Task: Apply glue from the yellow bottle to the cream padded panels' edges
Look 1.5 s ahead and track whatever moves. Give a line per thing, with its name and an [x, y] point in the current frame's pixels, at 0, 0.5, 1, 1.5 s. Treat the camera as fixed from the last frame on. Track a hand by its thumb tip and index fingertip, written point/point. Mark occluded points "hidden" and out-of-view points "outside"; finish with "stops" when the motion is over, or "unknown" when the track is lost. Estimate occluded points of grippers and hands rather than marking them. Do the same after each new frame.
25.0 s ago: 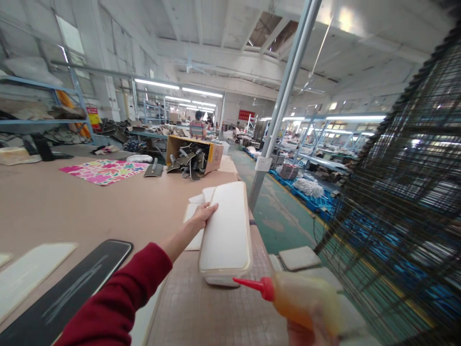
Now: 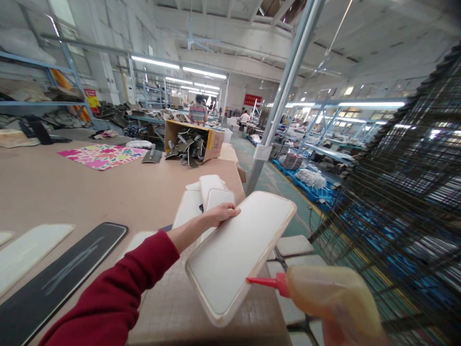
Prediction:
yellow glue bottle with red nozzle: hidden [317, 302] [350, 290] [389, 264]
cream padded panel: [241, 252] [241, 243] [235, 242] [249, 252]
left hand: [246, 212]/[237, 214] [246, 208]/[235, 210] [239, 203]/[231, 206] [250, 215]/[238, 218]

